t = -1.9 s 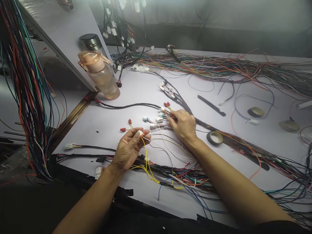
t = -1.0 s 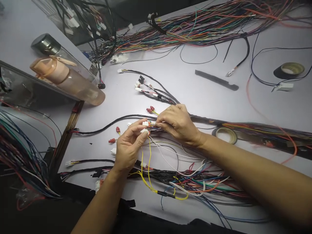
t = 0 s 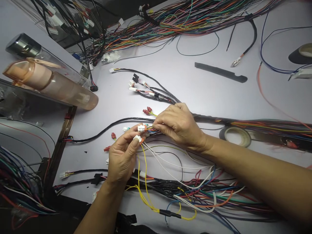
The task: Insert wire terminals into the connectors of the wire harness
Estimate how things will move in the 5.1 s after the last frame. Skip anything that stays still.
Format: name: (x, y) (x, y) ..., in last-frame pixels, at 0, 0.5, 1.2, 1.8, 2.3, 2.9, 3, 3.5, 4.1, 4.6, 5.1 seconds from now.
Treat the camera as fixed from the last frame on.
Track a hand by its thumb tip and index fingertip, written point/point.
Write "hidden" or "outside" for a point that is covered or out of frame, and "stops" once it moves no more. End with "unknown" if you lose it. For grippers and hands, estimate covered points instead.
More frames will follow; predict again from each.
white connector with yellow and white wires: (138, 138) (116, 148) (107, 199) (95, 192) (98, 191) (93, 211) (92, 212) (95, 212) (101, 198) (103, 201) (103, 205)
white connector with multicolored wires: (142, 128) (145, 118) (145, 125) stops
thin black wire with terminal: hidden hidden hidden hidden (166, 122) (113, 199) (113, 198) (112, 203) (115, 203) (118, 201) (119, 206)
left hand: (138, 139)/(139, 135) (112, 151)/(115, 145) (103, 205)/(108, 191) (93, 198)/(99, 186) (94, 199)/(100, 184) (91, 214)/(93, 202) (91, 215)/(93, 204) (95, 215)/(95, 204) (96, 203)/(103, 190) (102, 204)/(103, 194) (101, 211)/(103, 198)
right hand: (153, 125)/(154, 127) (154, 122)/(155, 122) (173, 208)/(163, 189) (181, 174)/(176, 162) (158, 121)/(162, 119) (110, 201)/(119, 199) (110, 204)/(119, 199) (113, 207)/(119, 202) (115, 210)/(126, 204) (119, 205)/(127, 202) (119, 211)/(124, 207)

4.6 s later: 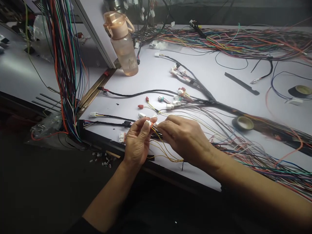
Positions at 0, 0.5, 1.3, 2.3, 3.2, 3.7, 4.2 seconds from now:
white connector with yellow and white wires: (148, 123) (149, 124) (153, 127) (154, 125) (157, 95) (158, 88) (151, 99)
thin black wire with terminal: (157, 128) (159, 130) (157, 130) (159, 129) (166, 113) (173, 112) (166, 115)
left hand: (148, 123)/(147, 120) (150, 125)/(148, 122) (155, 127)/(153, 123) (156, 126)/(153, 121) (159, 95)/(156, 93) (160, 90)/(157, 88) (152, 98)/(150, 97)
right hand: (161, 128)/(161, 133) (163, 129)/(160, 133) (161, 130)/(157, 129) (161, 127)/(157, 126) (173, 121)/(172, 125) (189, 144)/(185, 137) (179, 143)/(175, 129)

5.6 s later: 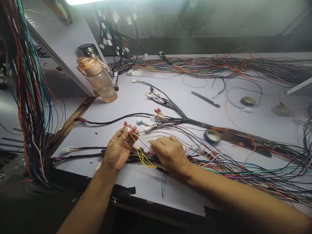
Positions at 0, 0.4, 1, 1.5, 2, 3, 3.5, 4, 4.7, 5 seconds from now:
white connector with yellow and white wires: (129, 129) (129, 129) (130, 129) (132, 129) (131, 129) (126, 131) (125, 129) (126, 130) (143, 145) (145, 148)
white connector with multicolored wires: (153, 119) (153, 119) (156, 115) (157, 113) stops
left hand: (129, 129)/(130, 126) (129, 129)/(130, 127) (130, 128)/(131, 127) (131, 128)/(132, 127) (130, 130)/(130, 128) (124, 130)/(125, 130) (125, 129)/(123, 130) (126, 130)/(124, 130) (143, 144)/(141, 142) (146, 148)/(143, 144)
right hand: (154, 145)/(151, 144) (154, 143)/(151, 140) (162, 117)/(161, 118) (165, 113)/(162, 117) (164, 114)/(162, 117) (235, 154)/(225, 148) (252, 188)/(242, 178) (236, 175)/(226, 166) (203, 158)/(198, 151) (203, 157)/(207, 158)

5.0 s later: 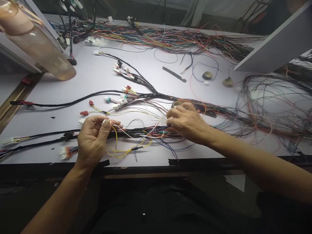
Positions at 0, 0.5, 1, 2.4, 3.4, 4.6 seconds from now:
black-taped wire harness with loose colored wires: (146, 132) (151, 133) (156, 134) (151, 135) stops
left hand: (110, 122)/(107, 120) (143, 134)/(151, 120) (150, 130)/(152, 131) (142, 136)/(152, 123) (144, 135)/(143, 135) (146, 139)/(146, 134)
right hand: (167, 125)/(171, 126) (168, 124)/(170, 126) (172, 137)/(169, 132) (160, 139)/(160, 139) (161, 145)/(156, 142) (173, 118)/(169, 116)

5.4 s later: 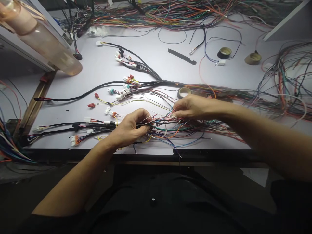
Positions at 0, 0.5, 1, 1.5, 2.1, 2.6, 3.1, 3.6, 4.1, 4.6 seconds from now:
thin red wire with terminal: hidden hidden (160, 119) (153, 116) (156, 113) (147, 110) (143, 119) (135, 107) (129, 112) (121, 110)
black-taped wire harness with loose colored wires: (154, 126) (154, 128) (154, 128) (153, 128) (151, 130) (143, 131) stops
left hand: (152, 127)/(150, 123) (152, 129)/(151, 126) (150, 131)/(151, 127) (150, 130)/(152, 127) (146, 134)/(150, 127) (148, 113)/(146, 113) (135, 113)/(134, 117) (136, 118)/(135, 124) (135, 120)/(135, 125) (82, 115)/(85, 111)
right hand: (174, 117)/(175, 119) (171, 119)/(163, 118) (168, 120)/(164, 118) (153, 114)/(153, 116) (158, 110)/(155, 110) (144, 102)/(145, 101) (157, 118)/(161, 120) (143, 100)/(142, 103) (121, 104)/(126, 111) (121, 112)/(122, 116)

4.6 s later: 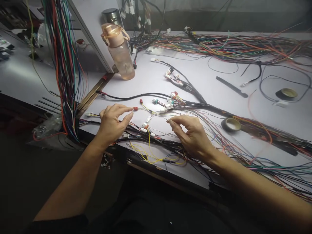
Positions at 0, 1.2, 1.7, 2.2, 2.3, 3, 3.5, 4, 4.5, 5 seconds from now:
white connector with yellow and white wires: (145, 126) (160, 104) (163, 108) (166, 111) (166, 112) (167, 114) (168, 116) (166, 117) (164, 112) (161, 112)
thin red wire with terminal: (171, 122) (174, 115) (173, 116) (174, 118) (174, 118) (175, 120) (175, 121) (174, 123) (172, 121) (169, 122)
left hand: (132, 114)/(134, 111) (160, 105)/(163, 105) (164, 108)/(165, 109) (167, 112)/(166, 112) (167, 113)/(167, 113) (169, 117)/(168, 115) (170, 119)/(169, 116) (169, 118)/(169, 116) (164, 114)/(164, 111) (162, 112)/(161, 110)
right hand: (171, 123)/(168, 127) (179, 117)/(177, 124) (176, 119)/(169, 122) (177, 120)/(170, 123) (177, 120)/(170, 123) (177, 122)/(171, 126) (174, 123)/(170, 129) (174, 123)/(170, 130) (170, 131)/(170, 135) (175, 133)/(174, 136)

